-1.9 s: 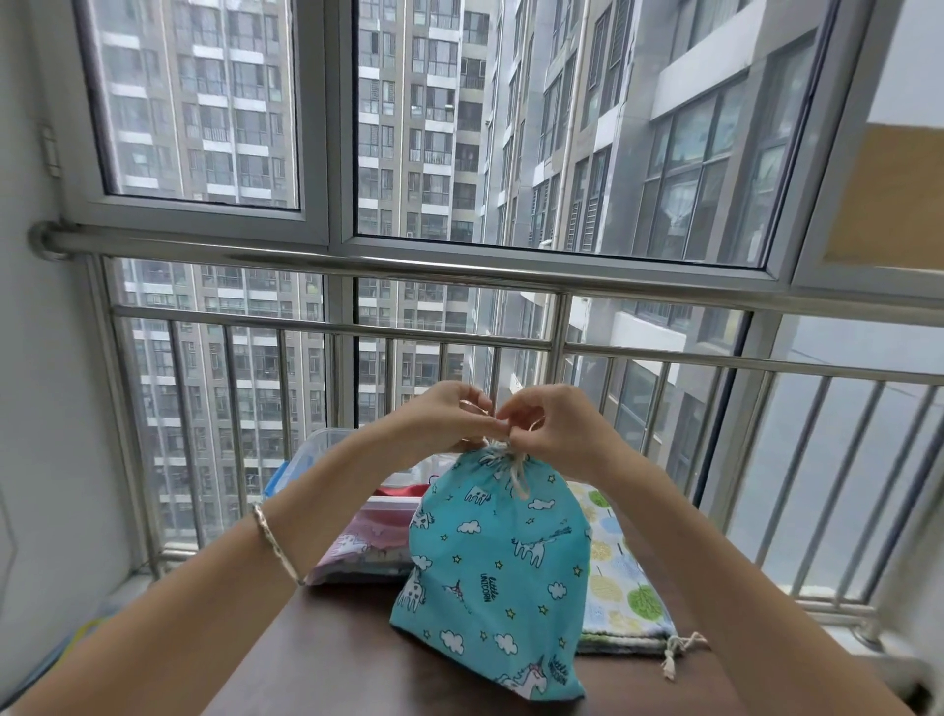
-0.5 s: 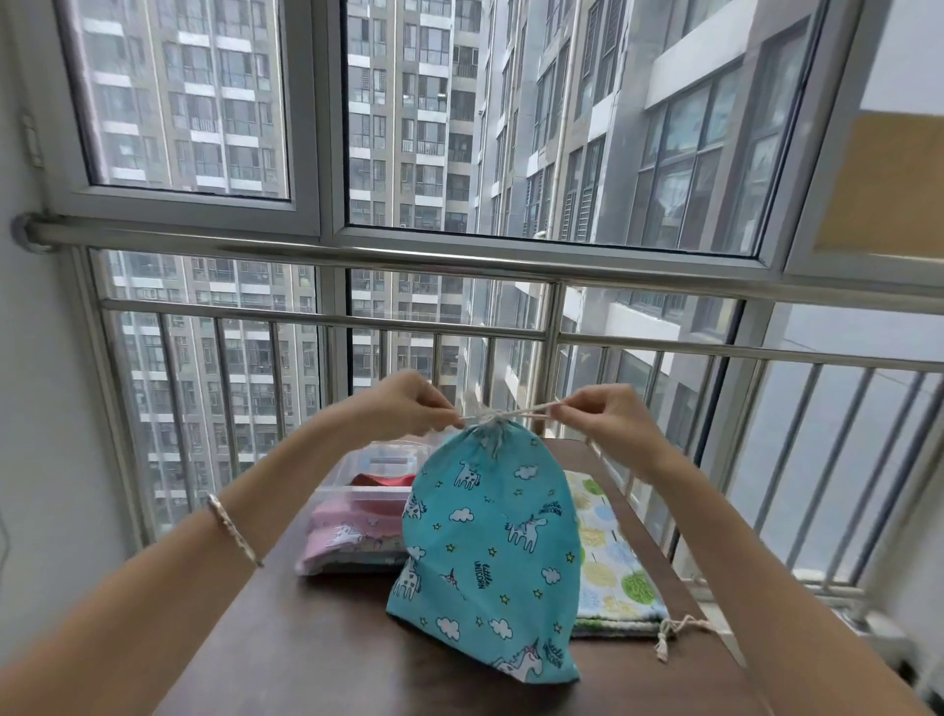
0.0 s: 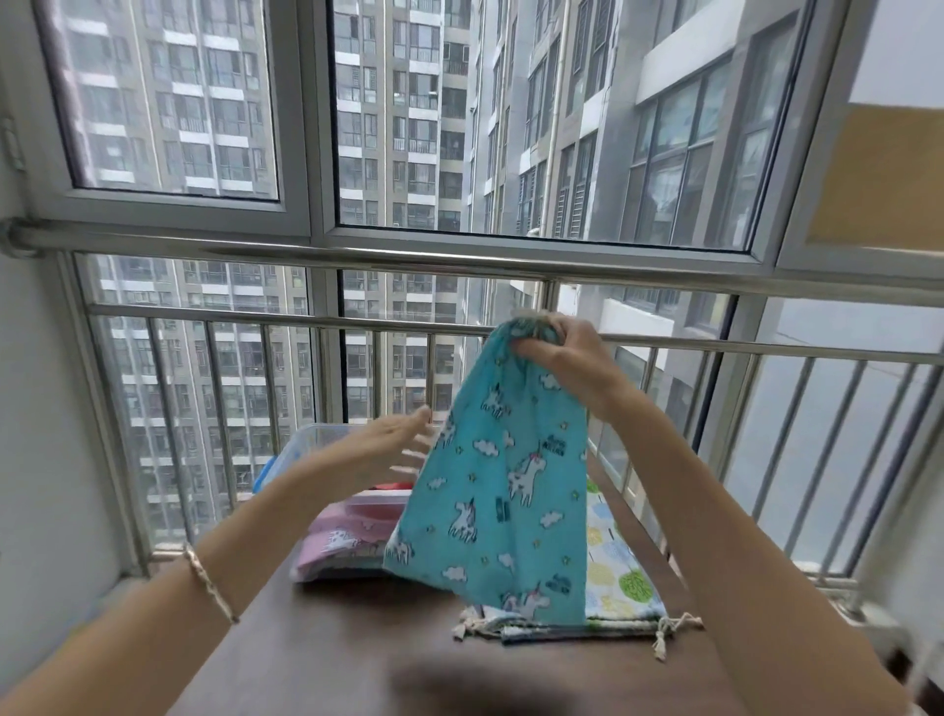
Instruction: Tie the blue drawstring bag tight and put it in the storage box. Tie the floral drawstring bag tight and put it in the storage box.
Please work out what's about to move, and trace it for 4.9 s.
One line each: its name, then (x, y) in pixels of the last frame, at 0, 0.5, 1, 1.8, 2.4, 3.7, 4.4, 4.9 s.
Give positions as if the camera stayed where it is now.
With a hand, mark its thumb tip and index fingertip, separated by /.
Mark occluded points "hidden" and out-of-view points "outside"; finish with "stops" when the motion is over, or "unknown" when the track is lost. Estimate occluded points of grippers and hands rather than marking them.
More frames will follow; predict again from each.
blue unicorn drawstring bag: (499, 484) (460, 330) (416, 382) (385, 463) (387, 488) (374, 496) stops
floral leaf-print drawstring bag: (608, 564) (608, 564) (608, 564) (608, 564) (608, 564) (561, 527) (582, 430) (578, 483)
left hand: (431, 417)/(448, 443) (426, 437)/(423, 444) (349, 407)/(352, 408) (340, 499)/(360, 476) (357, 488)/(340, 485) (515, 547)/(513, 548) (582, 396)/(540, 360) (550, 347)/(540, 386)
right hand: (511, 346)/(512, 350) (515, 200)/(508, 209) (523, 338)/(541, 325) (456, 446)/(447, 441) (445, 486)/(450, 487) (571, 629)/(592, 609) (610, 364)/(580, 364) (581, 343)/(578, 361)

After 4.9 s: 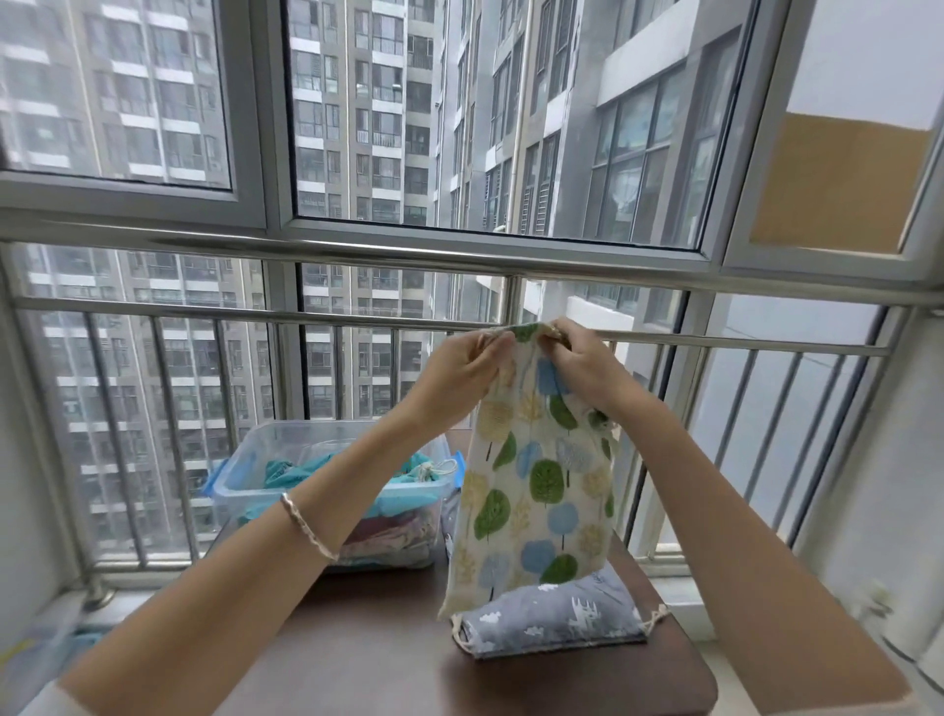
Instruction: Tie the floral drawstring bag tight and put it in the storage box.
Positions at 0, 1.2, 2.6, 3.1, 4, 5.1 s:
floral leaf-print drawstring bag: (534, 469) (395, 514) (406, 535) (398, 530) (399, 535) (409, 548)
left hand: (509, 338)/(499, 377) (329, 340)/(367, 336) (452, 399)/(452, 419) (439, 374)/(445, 400) (388, 382)/(404, 401) (460, 365)/(462, 380)
right hand: (539, 335)/(537, 352) (513, 369)/(495, 362) (444, 367)/(450, 403) (435, 406)/(431, 410) (465, 349)/(460, 356) (445, 416)/(440, 445)

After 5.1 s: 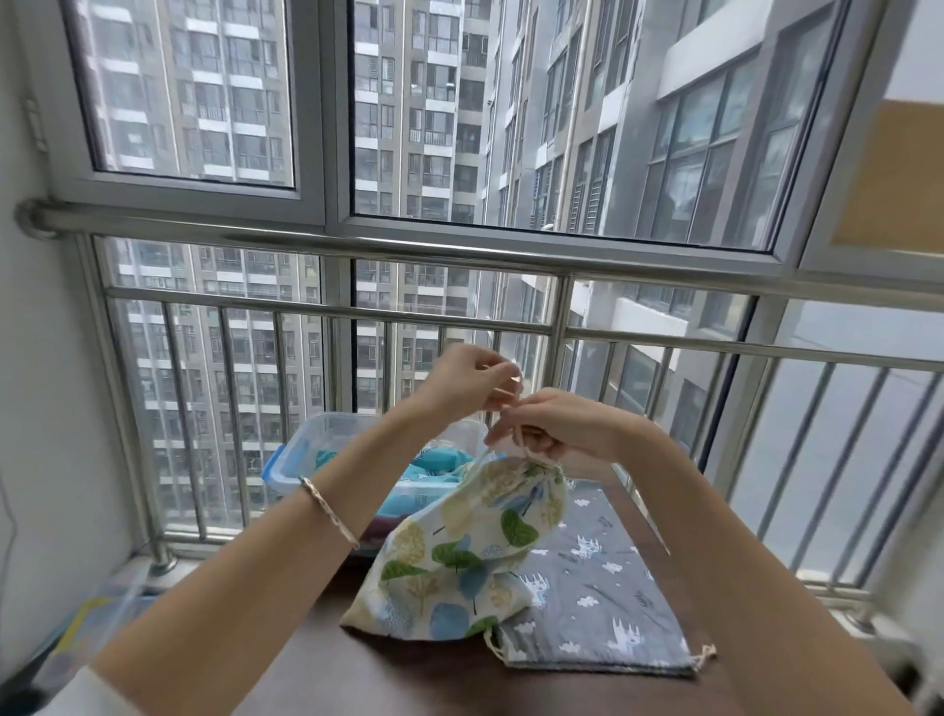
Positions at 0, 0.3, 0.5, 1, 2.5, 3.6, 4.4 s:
left hand: (512, 367)/(513, 382) (530, 373)/(523, 389) (522, 386)/(518, 396) (502, 414)/(495, 428) (497, 409)/(495, 418) (496, 423)/(494, 410) (498, 414)/(496, 413)
right hand: (495, 418)/(489, 448) (507, 384)/(515, 412) (519, 379)/(516, 406) (501, 414)/(510, 397) (514, 398)/(520, 422) (494, 432)/(490, 427) (498, 422)/(498, 424)

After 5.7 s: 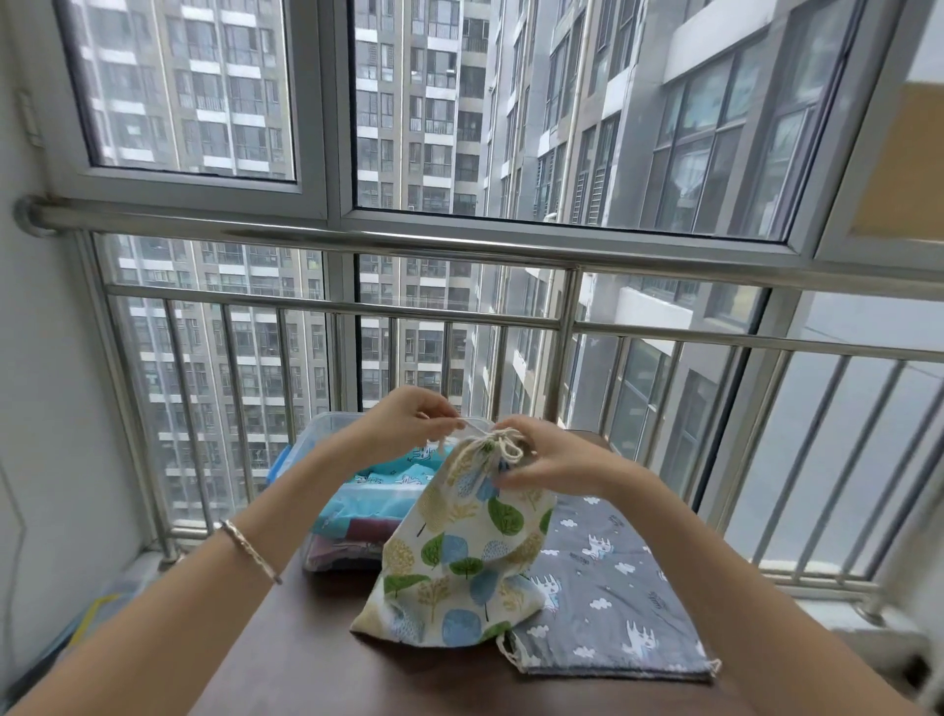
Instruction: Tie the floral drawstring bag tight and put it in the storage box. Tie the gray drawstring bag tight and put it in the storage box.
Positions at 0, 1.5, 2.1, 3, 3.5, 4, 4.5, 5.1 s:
floral leaf-print drawstring bag: (465, 549) (413, 433) (404, 448) (385, 473) stops
gray unicorn drawstring bag: (606, 582) (606, 582) (606, 582) (606, 582) (606, 582) (597, 543) (595, 481) (540, 506)
left hand: (456, 426)/(460, 431) (351, 441)/(339, 439) (349, 470)/(385, 459) (509, 468)/(511, 464) (548, 661)/(532, 635) (554, 523)/(551, 532) (514, 409)/(525, 395) (448, 323)/(452, 334)
right hand: (495, 485)/(483, 451) (501, 445)/(505, 431) (479, 448)/(473, 457) (550, 448)/(535, 457) (607, 617)/(603, 621) (661, 565)/(655, 568) (682, 396)/(670, 396) (634, 356)/(630, 363)

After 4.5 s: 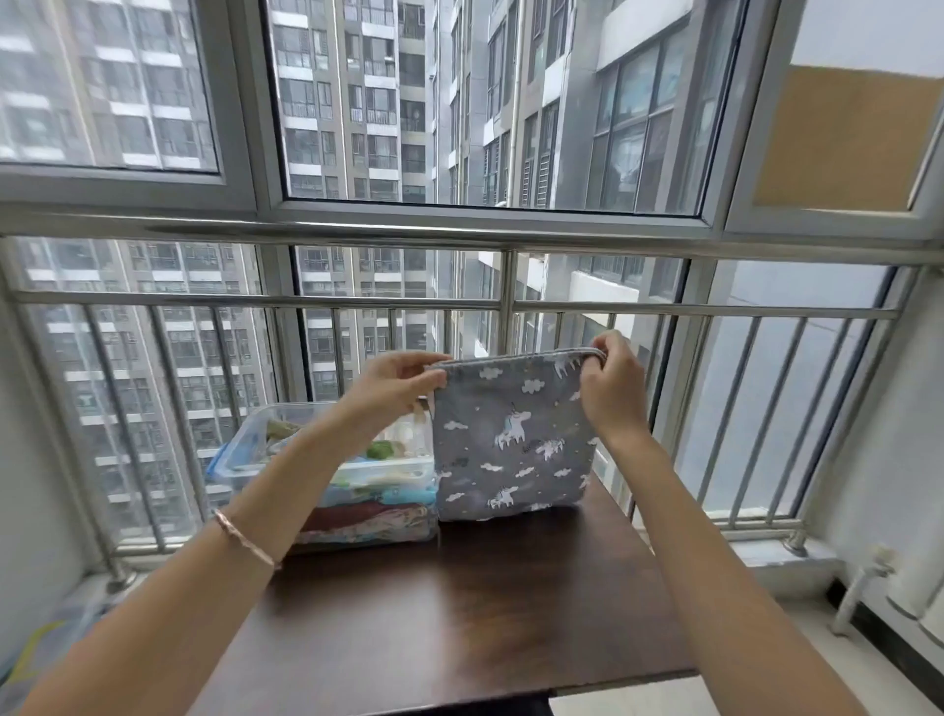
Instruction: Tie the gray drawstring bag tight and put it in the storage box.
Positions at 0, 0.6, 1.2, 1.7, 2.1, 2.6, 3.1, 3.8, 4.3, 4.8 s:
gray unicorn drawstring bag: (513, 434) (465, 463) (439, 486) (436, 483) (443, 504) (445, 525) (444, 512) (446, 499) (436, 502) (452, 493)
left hand: (443, 379)/(453, 365) (371, 301)/(378, 311) (340, 331)/(341, 364) (247, 315)/(265, 306) (356, 264)/(386, 267) (452, 332)/(468, 346) (481, 346)/(486, 387) (441, 327)/(438, 353) (434, 338)/(429, 355) (332, 330)/(345, 349)
right hand: (597, 356)/(586, 357) (550, 322)/(548, 329) (553, 354)/(551, 369) (594, 329)/(582, 329) (505, 311)/(484, 325) (419, 375)/(419, 431) (455, 331)/(454, 360) (449, 358)/(433, 358) (438, 329)/(418, 323) (545, 323)/(529, 339)

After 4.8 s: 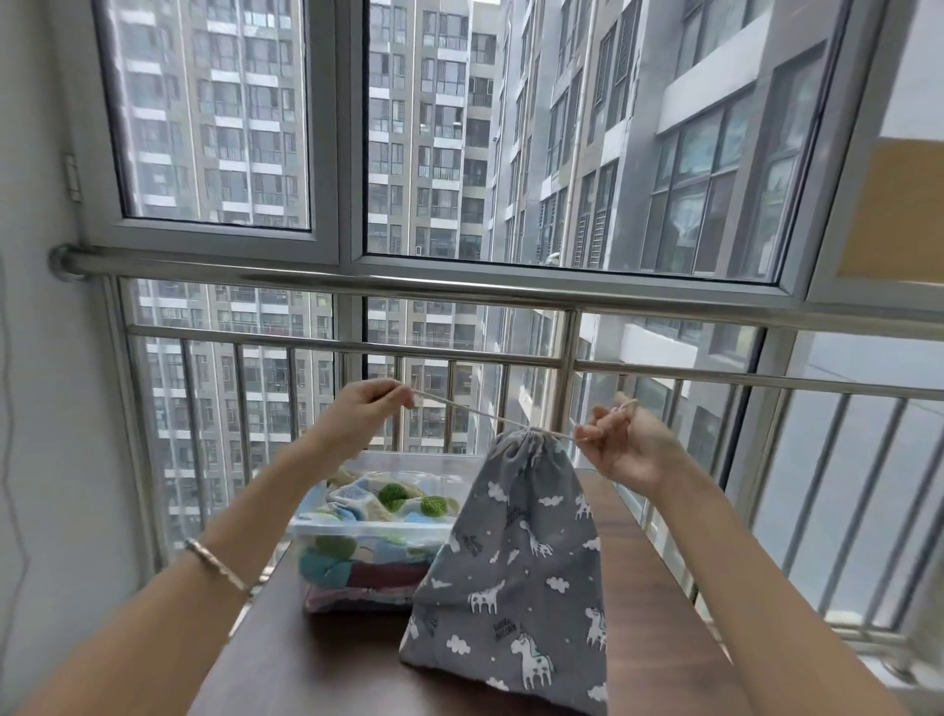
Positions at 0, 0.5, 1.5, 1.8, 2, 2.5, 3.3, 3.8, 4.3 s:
left hand: (408, 390)/(418, 409) (472, 365)/(473, 370) (538, 431)/(531, 454) (532, 425)/(531, 444) (534, 429)/(530, 447) (531, 417)/(524, 438) (527, 417)/(527, 430) (505, 421)/(501, 439) (527, 433)/(531, 443)
right hand: (618, 395)/(603, 413) (504, 432)/(506, 458) (523, 423)/(526, 418) (530, 438)/(542, 416) (536, 434)/(531, 442) (544, 431)/(531, 430) (525, 430)/(524, 423) (576, 427)/(576, 438) (525, 467)/(538, 488)

